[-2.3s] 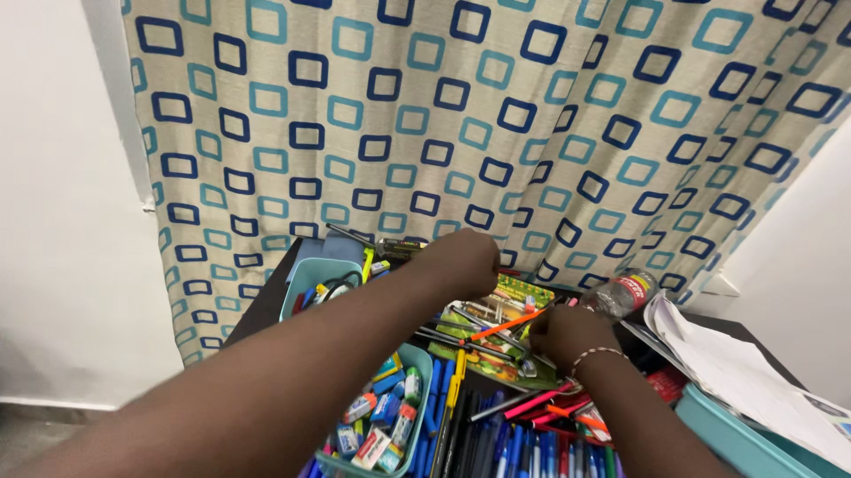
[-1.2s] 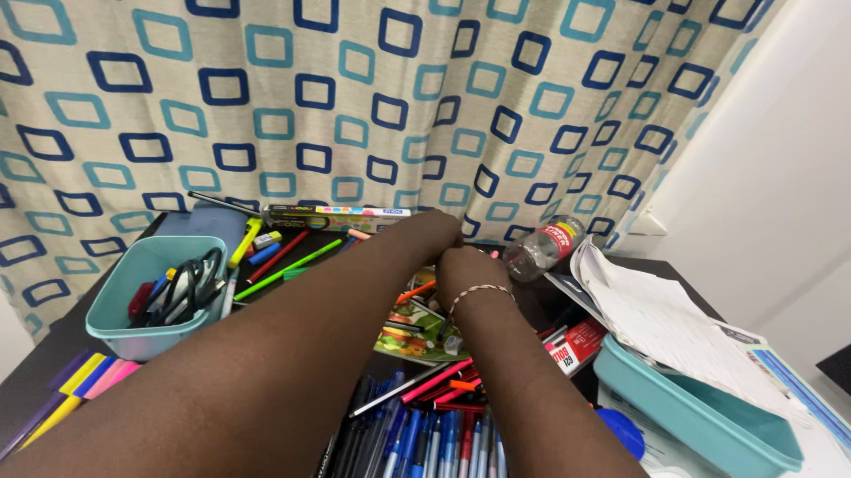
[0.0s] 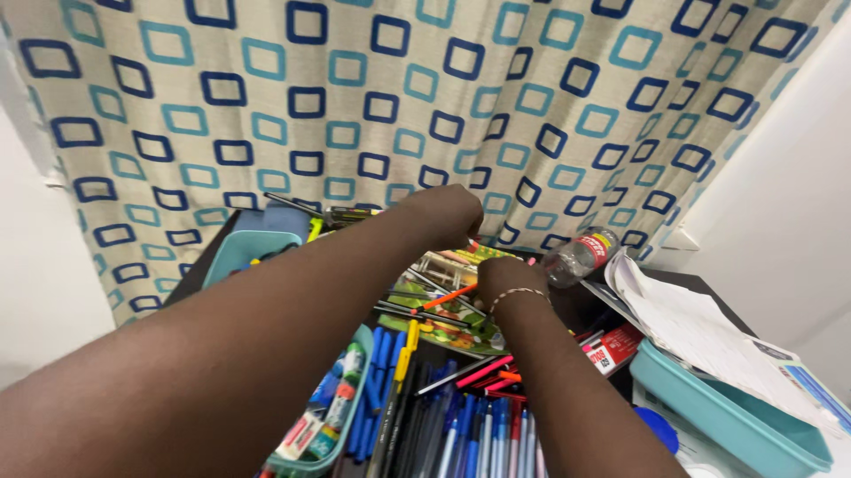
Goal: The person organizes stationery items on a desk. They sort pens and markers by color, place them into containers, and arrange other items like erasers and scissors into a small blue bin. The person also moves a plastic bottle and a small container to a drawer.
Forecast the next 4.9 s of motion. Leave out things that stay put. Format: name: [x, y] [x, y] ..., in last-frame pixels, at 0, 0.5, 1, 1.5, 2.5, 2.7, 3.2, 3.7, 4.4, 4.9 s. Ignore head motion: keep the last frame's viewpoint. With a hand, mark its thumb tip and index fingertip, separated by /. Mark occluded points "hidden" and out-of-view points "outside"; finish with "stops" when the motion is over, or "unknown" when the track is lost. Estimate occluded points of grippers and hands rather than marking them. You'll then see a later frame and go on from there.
white eraser with orange end: [473, 246] [419, 256] [304, 340] [272, 392] hidden hidden hidden hidden hidden hidden
yellow-green eraser: hidden hidden [482, 282] [329, 329] hidden hidden hidden hidden hidden hidden
left hand: [463, 247]/[469, 238] [406, 261]/[414, 247] [288, 348]/[299, 320] [277, 369]/[297, 352] [288, 390]/[292, 344] [284, 379]/[291, 335] [287, 384]/[296, 329] [282, 353]/[304, 332] [295, 350]/[315, 322] [296, 355]/[314, 320]
right hand: [484, 303]/[488, 287] [474, 310]/[481, 286] [472, 290]/[480, 275] [337, 320]/[340, 309] [309, 396]/[306, 390] [315, 396]/[306, 406] [328, 395]/[310, 396] [355, 245]/[340, 242] [310, 239]/[298, 226] [317, 237]/[321, 224]

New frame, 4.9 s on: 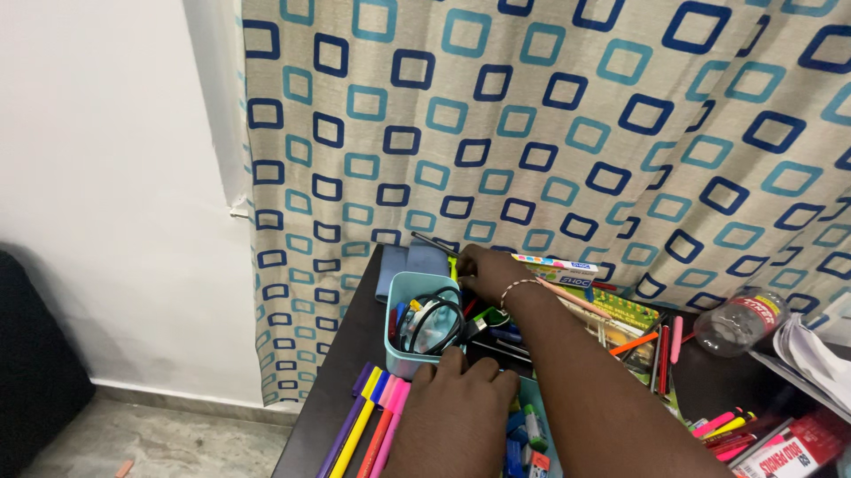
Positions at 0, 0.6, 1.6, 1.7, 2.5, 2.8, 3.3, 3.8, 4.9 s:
teal tub of erasers: [528, 433] [528, 433] [528, 433] [528, 433] [528, 433] [528, 433] [528, 433] [528, 433] [654, 471]
orange eraser: hidden hidden hidden hidden [510, 289] [533, 323] outside outside outside
left hand: [491, 424]/[500, 387] [493, 426]/[505, 382] [494, 424]/[502, 380] [493, 423]/[500, 382] [491, 423]/[504, 403] [494, 422]/[517, 399] [458, 416]/[467, 386] [466, 476]/[487, 434] [634, 468]/[622, 461]
right hand: [462, 283]/[463, 268] [454, 289]/[457, 259] [456, 288]/[461, 274] [456, 286]/[460, 273] [522, 298]/[522, 283] [551, 338]/[542, 321] outside/[499, 444] outside/[515, 451] outside

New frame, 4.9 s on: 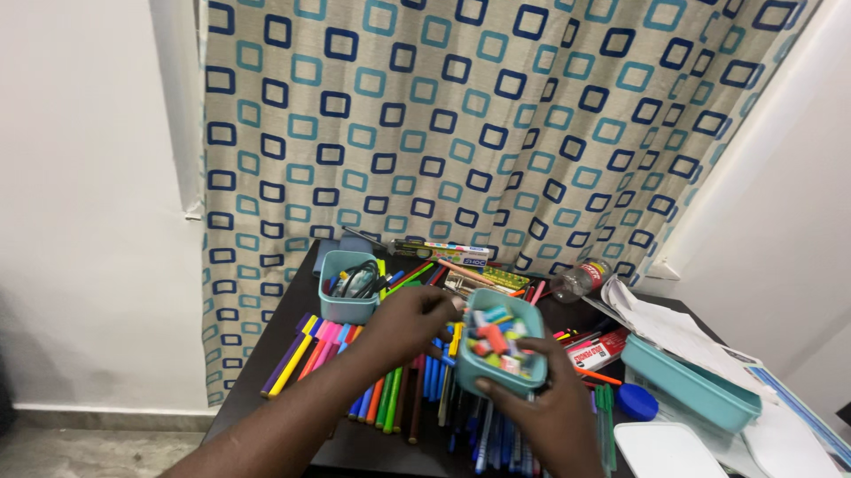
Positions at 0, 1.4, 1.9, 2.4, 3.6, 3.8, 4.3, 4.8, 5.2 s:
teal tub of erasers: [501, 345] [588, 381] [581, 389] [569, 376] [597, 371] [602, 371] [572, 375] [395, 355] [394, 352]
orange eraser: [496, 339] [585, 372] [579, 378] [566, 376] hidden hidden [568, 371] [392, 350] [394, 350]
left hand: [461, 305]/[463, 313] [527, 344]/[532, 341] [591, 361]/[584, 348] [418, 269]/[424, 261] [471, 248]/[461, 243] [476, 304]/[473, 286] [399, 391]/[399, 345] [378, 339]/[380, 306] [366, 356]/[375, 321]
right hand: [482, 389]/[517, 345] [568, 409]/[613, 382] [565, 408]/[612, 383] [576, 393]/[585, 360] unknown

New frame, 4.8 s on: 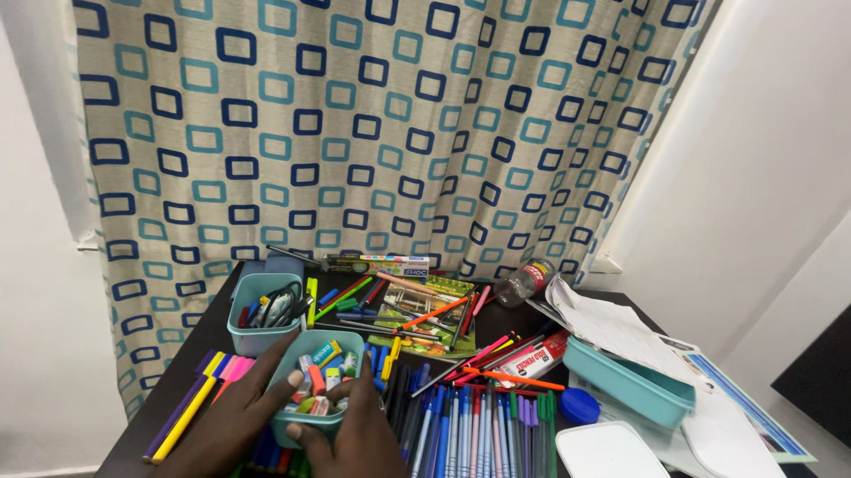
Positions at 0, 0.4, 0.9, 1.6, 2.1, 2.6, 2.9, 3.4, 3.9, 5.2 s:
red and white pencil box: [532, 361] [532, 361] [496, 347] [494, 351] [498, 359] [498, 359] [504, 365] [520, 343] stops
small white and green eraser: hidden hidden hidden hidden [475, 321] [350, 366] [321, 384] [321, 384] [321, 384] hidden
eraser in teal sleeve: hidden hidden hidden hidden hidden hidden hidden [499, 379] hidden [299, 377]
left hand: [293, 373]/[300, 333] [286, 391]/[297, 349] [290, 382]/[301, 327] [292, 390]/[310, 353] [286, 377]/[297, 327] [288, 373]/[297, 328] [301, 361]/[310, 321] [481, 356]/[484, 352] [509, 360]/[507, 357] [307, 390]/[315, 357]
right hand: [297, 431]/[364, 359] [492, 362]/[486, 351] [517, 358]/[500, 350] [498, 357]/[510, 348] [469, 328]/[481, 313] [354, 373]/[360, 354] [519, 356]/[514, 355] [530, 376]/[517, 372] [533, 368]/[527, 360] [559, 367]/[540, 349]

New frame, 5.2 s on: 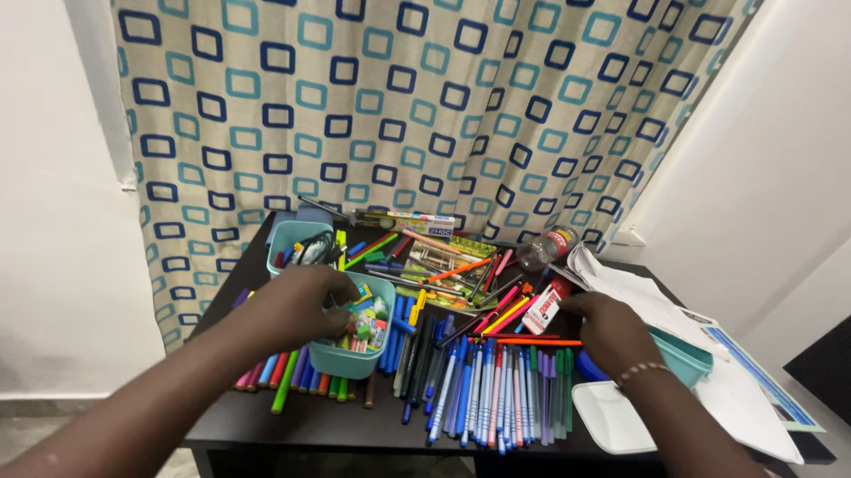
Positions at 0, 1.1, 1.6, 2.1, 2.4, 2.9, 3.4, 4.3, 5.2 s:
teal tub of erasers: [354, 325] [354, 325] [354, 325] [348, 345] [351, 345] [351, 341] [356, 347] [364, 315] [641, 416]
white tub lid: [614, 417] [638, 424] [498, 322] [357, 313] [346, 309] [339, 306] [356, 299] [354, 310] [657, 429]
eraser in teal sleeve: [340, 313] [332, 332] [332, 332] hidden hidden hidden hidden hidden hidden
left hand: [349, 323]/[356, 296] [313, 314]/[317, 297] [308, 315]/[314, 286] [308, 313]/[315, 286] [310, 314]/[315, 285] [316, 315]/[318, 282] [339, 301]/[351, 271] [342, 252]/[334, 233] [654, 341]/[630, 341]
right hand: [588, 323]/[568, 306] [633, 411]/[653, 377] [531, 303]/[555, 273] [384, 296]/[404, 273] [369, 295]/[384, 271] [362, 304]/[376, 295] [365, 313]/[376, 304] [398, 266]/[396, 247] [708, 336]/[650, 349]

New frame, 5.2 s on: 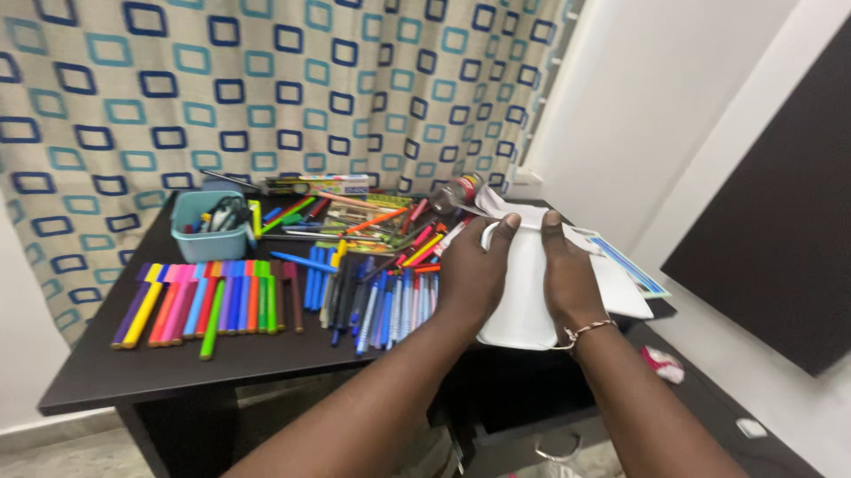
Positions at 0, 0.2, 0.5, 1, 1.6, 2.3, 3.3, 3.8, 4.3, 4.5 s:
teal tub of erasers: [524, 292] [566, 316] [615, 358] [552, 393] [584, 415] [540, 318] [521, 307] [521, 307] hidden hidden
white tub lid: [524, 284] [569, 311] [630, 347] [556, 373] [598, 401] [545, 298] [522, 290] [522, 290] hidden hidden
left hand: [514, 219]/[505, 230] [558, 252]/[549, 253] [590, 338]/[578, 328] [526, 392]/[511, 373] [511, 383]/[505, 389] [353, 282]/[351, 279] [194, 276]/[198, 266] [213, 289]/[207, 271] [227, 295]/[204, 270] [230, 292]/[205, 264]
right hand: [553, 212]/[525, 240] [603, 243]/[574, 269] [677, 319]/[636, 334] [590, 371]/[571, 372] [569, 344]/[557, 375] [589, 289]/[568, 301] [587, 304]/[596, 320] [461, 206]/[470, 194] [442, 196]/[444, 182] [444, 193]/[447, 182]

